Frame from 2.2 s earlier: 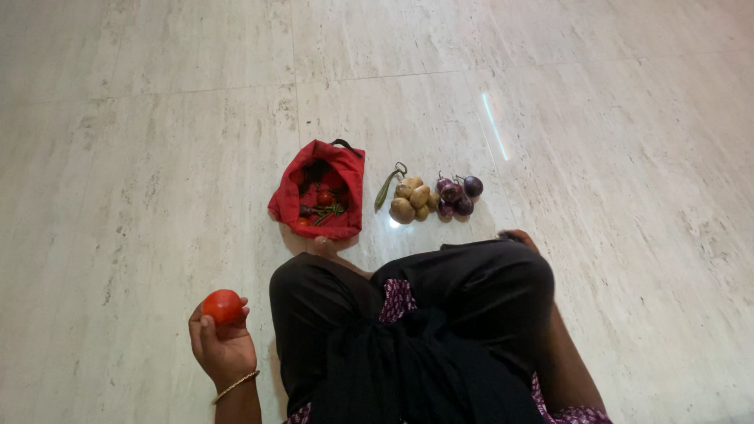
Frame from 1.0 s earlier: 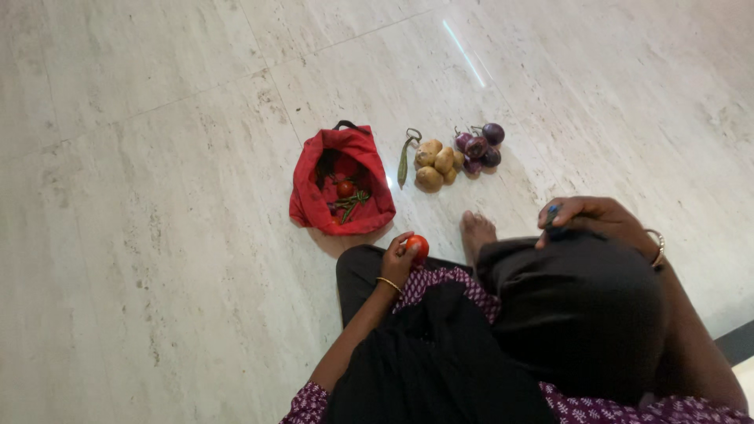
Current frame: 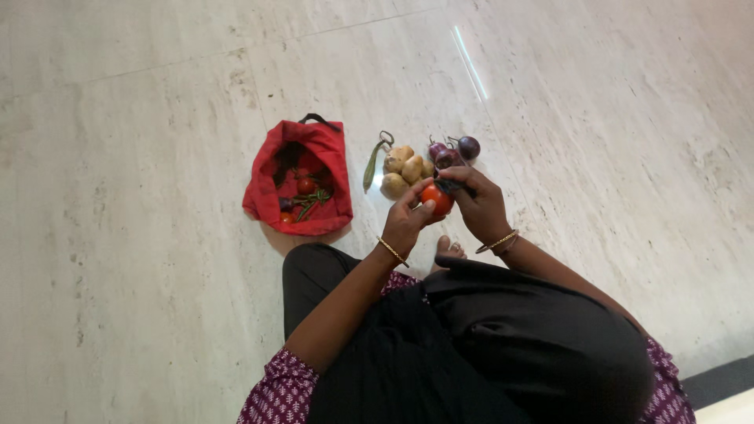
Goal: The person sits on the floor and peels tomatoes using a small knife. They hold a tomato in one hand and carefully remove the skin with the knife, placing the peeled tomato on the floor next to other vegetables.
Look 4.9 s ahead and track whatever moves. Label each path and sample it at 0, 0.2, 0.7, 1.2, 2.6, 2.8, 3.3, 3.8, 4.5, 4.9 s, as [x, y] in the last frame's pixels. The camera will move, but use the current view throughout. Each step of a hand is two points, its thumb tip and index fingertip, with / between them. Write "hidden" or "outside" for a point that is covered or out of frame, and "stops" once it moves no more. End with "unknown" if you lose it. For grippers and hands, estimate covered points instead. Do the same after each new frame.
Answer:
large red tomato: [436, 201] [437, 199] [474, 175] [469, 172] [427, 170] [432, 175] [438, 169] [434, 171] [427, 170] [434, 177]
small blue and green scrub pad: [448, 186] [456, 196] [488, 158] [485, 166] [455, 150] [447, 160] [447, 161] [451, 164] [450, 149] [456, 156]
left hand: [428, 198]/[430, 177] [431, 200]/[434, 184] [460, 172]/[477, 166] [464, 185]/[459, 162] [401, 168]/[428, 159] [408, 172]/[430, 161] [432, 185]/[428, 158] [428, 186]/[421, 156] [418, 186]/[414, 153] [414, 174]/[430, 156]
right hand: [449, 186]/[444, 173] [457, 198]/[452, 185] [492, 173]/[480, 155] [490, 182]/[474, 166] [452, 168]/[439, 151] [448, 178]/[435, 157] [450, 177]/[437, 160] [453, 177]/[437, 167] [452, 168]/[441, 151] [453, 175]/[444, 161]

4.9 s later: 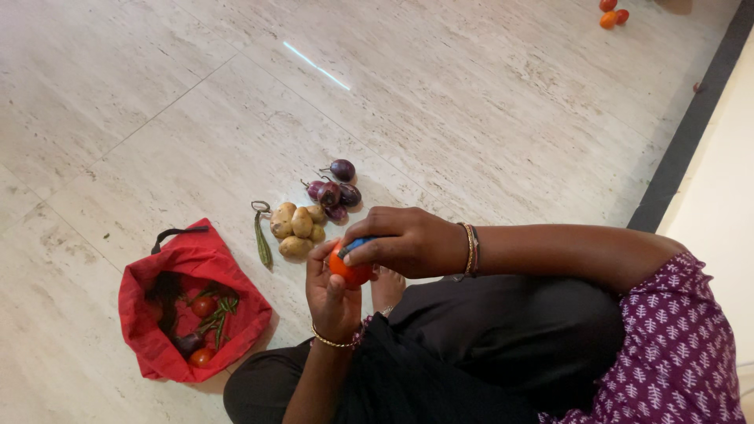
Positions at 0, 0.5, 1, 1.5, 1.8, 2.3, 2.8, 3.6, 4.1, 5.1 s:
large red tomato: [351, 263] [375, 273] [376, 266] [372, 261] [386, 274] [380, 292] [352, 294] [338, 281] [361, 293] [329, 275]
small blue and green scrub pad: [358, 245] [372, 258] [380, 269] [390, 274] [390, 265] [375, 285] [367, 270] [379, 288] [379, 269] [370, 275]
left hand: [329, 279]/[333, 240] [347, 273]/[371, 247] [349, 274]/[371, 242] [361, 282]/[355, 244] [386, 301]/[363, 257] [393, 315]/[356, 271] [367, 329]/[327, 290] [355, 311]/[314, 278] [380, 326]/[332, 290] [344, 300]/[306, 272]
right hand: [367, 261]/[350, 262] [381, 279]/[360, 276] [393, 275]/[370, 271] [392, 287]/[369, 295] [398, 274]/[373, 269] [387, 300]/[356, 298] [371, 283]/[347, 266] [380, 291]/[354, 286] [377, 284]/[351, 272] [370, 291]/[342, 288]

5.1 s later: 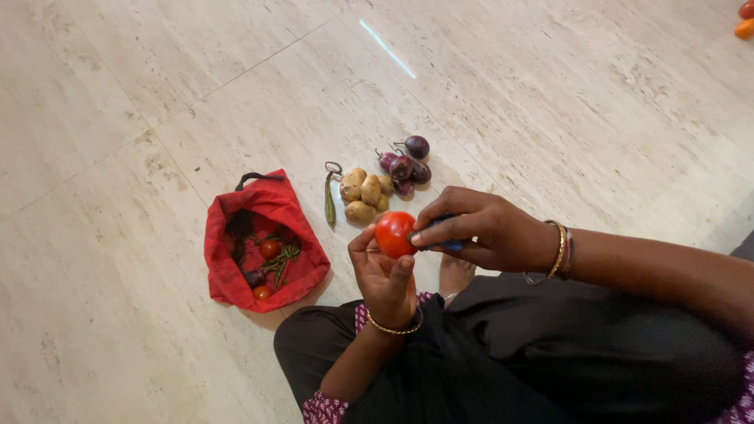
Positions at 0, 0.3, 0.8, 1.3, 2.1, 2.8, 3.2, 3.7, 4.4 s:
large red tomato: [397, 234] [436, 251] [417, 234] [445, 261] [420, 241] [420, 241] [441, 247] [414, 234] [406, 243]
small blue and green scrub pad: [443, 237] [449, 240] [448, 229] [440, 242] [435, 222] [424, 229] [431, 225] [437, 246] [438, 244]
left hand: [408, 259]/[375, 227] [443, 274]/[416, 232] [405, 256]/[409, 218] [408, 249]/[448, 244] [397, 259]/[414, 219] [416, 265]/[404, 219] [440, 270]/[419, 223] [405, 262]/[398, 215] [368, 247]/[417, 227]
right hand: [439, 253]/[415, 243] [444, 254]/[420, 241] [443, 244]/[419, 232] [442, 252]/[417, 235] [444, 252]/[412, 235] [442, 243]/[419, 228] [441, 247]/[416, 237] [443, 257]/[421, 260] [443, 264]/[421, 262]

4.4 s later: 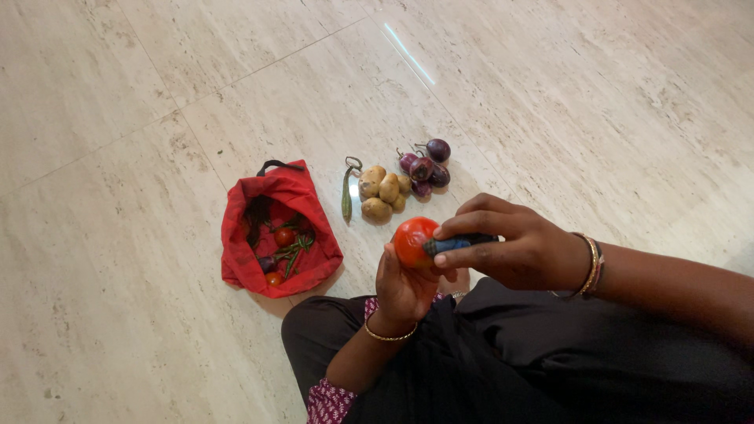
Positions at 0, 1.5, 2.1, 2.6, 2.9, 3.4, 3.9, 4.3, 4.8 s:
large red tomato: [418, 243] [428, 245] [459, 256] [470, 260] [438, 253] [447, 253] [435, 245] [419, 241] [444, 248]
small blue and green scrub pad: [456, 244] [458, 221] [466, 222] [462, 236] [471, 231] [445, 235] [457, 230] [463, 227] [452, 227]
left hand: [381, 243]/[430, 228] [405, 267]/[419, 220] [456, 285]/[432, 234] [470, 285]/[452, 237] [435, 283]/[418, 230] [415, 258]/[440, 231] [396, 243]/[443, 228] [385, 251]/[424, 226] [430, 266]/[430, 224]
right hand: [458, 265]/[439, 260] [465, 247]/[444, 231] [475, 242]/[455, 223] [470, 257]/[454, 243] [470, 246]/[456, 226] [456, 252]/[437, 230] [462, 256]/[441, 241] [466, 254]/[448, 237] [465, 245]/[444, 222]

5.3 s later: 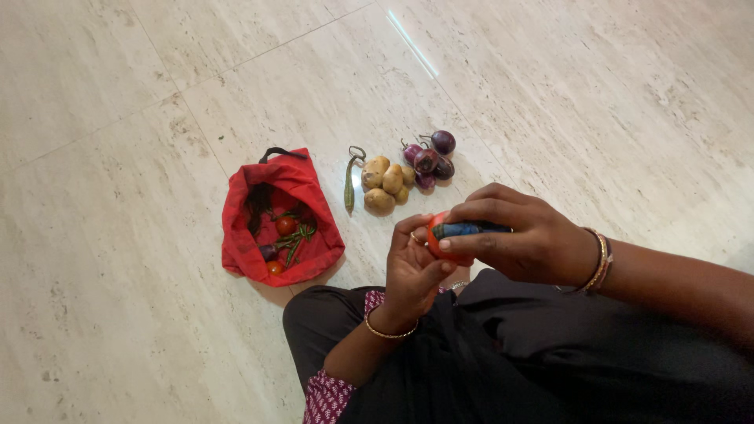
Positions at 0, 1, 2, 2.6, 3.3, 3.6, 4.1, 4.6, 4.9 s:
large red tomato: [448, 239] [451, 261] [457, 261] [476, 242] [486, 246] [486, 246] [461, 250] [432, 259] [431, 255]
small blue and green scrub pad: [465, 231] [455, 224] [466, 229] [483, 207] [493, 211] [494, 210] [472, 214] [457, 233] [456, 252]
left hand: [447, 263]/[428, 215] [452, 296]/[426, 252] [428, 274]/[442, 256] [470, 333]/[464, 331] [449, 341]/[440, 336] [464, 305]/[464, 297] [437, 268]/[446, 226] [410, 278]/[411, 232] [411, 278]/[408, 232]
right hand: [464, 251]/[446, 242] [465, 246]/[442, 224] [466, 300]/[440, 245] [476, 278]/[461, 223] [486, 285]/[472, 225] [485, 282]/[471, 224] [466, 291]/[446, 228] [455, 290]/[430, 247] [466, 266]/[436, 261]

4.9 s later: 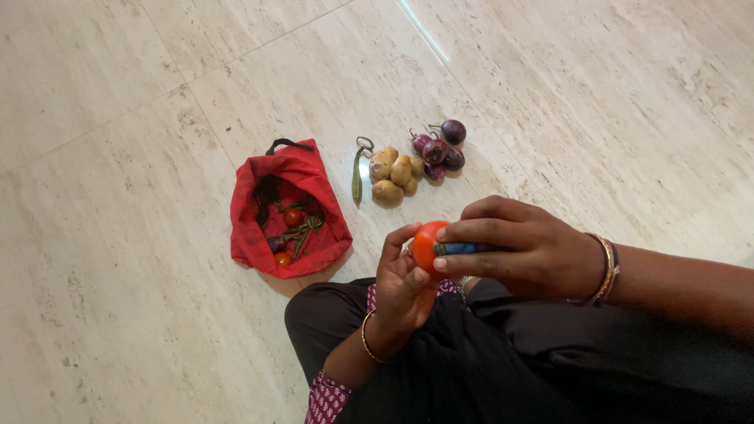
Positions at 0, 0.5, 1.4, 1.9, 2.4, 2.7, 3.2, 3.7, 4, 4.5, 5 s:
large red tomato: [437, 249] [462, 264] [459, 254] [457, 247] [448, 244] [462, 258] [480, 265] [474, 267] [450, 249] [447, 252] [464, 255]
small blue and green scrub pad: [462, 247] [471, 250] [487, 243] [486, 239] [484, 236] [484, 237] [487, 240] [482, 238] [480, 235] stops
left hand: [417, 272]/[414, 225] [451, 296]/[433, 245] [449, 282]/[439, 235] [449, 272]/[439, 228] [446, 276]/[427, 230] [449, 283]/[441, 235] [470, 286]/[458, 238] [460, 283]/[455, 237] [431, 266]/[434, 224] [411, 253]/[442, 226] [434, 261]/[455, 226]
right hand: [472, 261]/[440, 257] [479, 260]/[459, 241] [487, 269]/[465, 253] [486, 264]/[462, 252] [484, 262]/[460, 248] [484, 260]/[462, 242] [484, 267]/[461, 252] [478, 271]/[457, 253] [480, 262]/[457, 245] stops

